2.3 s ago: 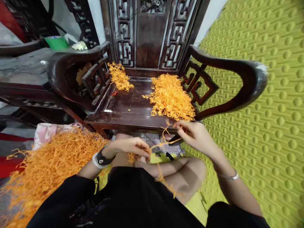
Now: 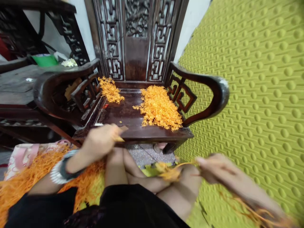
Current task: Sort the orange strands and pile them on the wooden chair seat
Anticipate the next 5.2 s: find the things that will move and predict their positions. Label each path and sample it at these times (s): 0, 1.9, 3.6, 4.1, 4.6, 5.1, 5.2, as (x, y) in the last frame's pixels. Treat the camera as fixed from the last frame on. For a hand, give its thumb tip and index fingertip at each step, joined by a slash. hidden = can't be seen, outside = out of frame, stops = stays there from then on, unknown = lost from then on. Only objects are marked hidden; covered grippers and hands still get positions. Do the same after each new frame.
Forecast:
thin orange branching stem: (223, 193) hidden (197, 192) (198, 166) (190, 161) (194, 166) (193, 167)

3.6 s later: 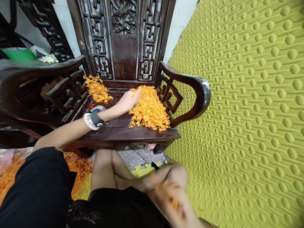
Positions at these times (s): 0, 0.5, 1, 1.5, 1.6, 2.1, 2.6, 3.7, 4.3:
thin orange branching stem: (172, 199) (177, 170) (171, 164) (175, 168) (175, 169) (170, 176) (174, 173) (56, 204) hidden
left hand: (150, 101)/(142, 119) (149, 97)/(150, 95) (129, 102)/(123, 101) (136, 97)/(136, 96) (134, 96)/(134, 97) (150, 110)/(137, 97) (137, 101)/(134, 97) (42, 206)/(56, 199) unknown
right hand: (164, 184)/(172, 197) (172, 146)/(171, 155) (166, 146)/(161, 146) (173, 149)/(169, 150) (173, 150)/(169, 150) (169, 153)/(165, 154) (173, 153)/(169, 153) (69, 196)/(70, 196) (80, 113)/(82, 115)

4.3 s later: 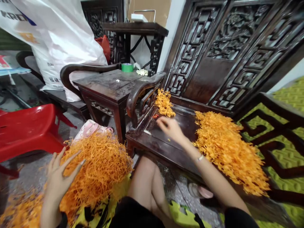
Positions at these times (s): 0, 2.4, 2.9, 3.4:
orange sprig with florets: hidden (217, 45) (199, 63) (169, 87)
small tangled cluster of orange sprigs: (164, 103) (174, 82) (175, 70) (162, 83)
right hand: (156, 124)/(154, 125) outside unknown

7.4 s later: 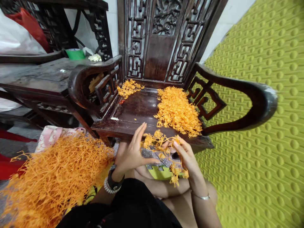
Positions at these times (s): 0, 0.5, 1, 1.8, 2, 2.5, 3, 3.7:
orange sprig with florets: (165, 151) (154, 153) (164, 139) (172, 185) (168, 189) (164, 187) (187, 178) (199, 178)
left hand: (157, 156)/(148, 126) (146, 126)/(142, 122) (147, 128)/(150, 128) (159, 144)/(164, 144) (142, 130)/(146, 140) (159, 100)/(155, 122) (180, 85)/(175, 93) (177, 126)/(186, 111)
right hand: (173, 141)/(168, 144) (153, 152)/(154, 152) (150, 145)/(153, 136) (168, 155)/(176, 180) (157, 159)/(163, 183) (165, 159)/(158, 181) (194, 161)/(183, 171) (209, 166)/(196, 174)

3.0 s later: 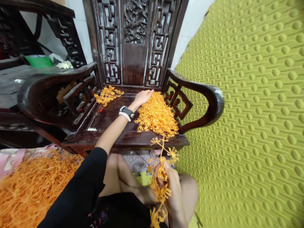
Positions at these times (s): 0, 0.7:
orange sprig with florets: (161, 181) (176, 177)
left hand: (153, 90)/(150, 97) (156, 128)/(163, 113)
right hand: (166, 162)/(159, 174) (183, 163)/(174, 173)

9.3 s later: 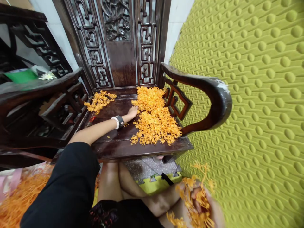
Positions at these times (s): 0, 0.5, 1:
orange sprig with florets: hidden (195, 207) (188, 207)
left hand: (140, 109)/(138, 107) (140, 104)/(138, 100) (139, 108)/(138, 108)

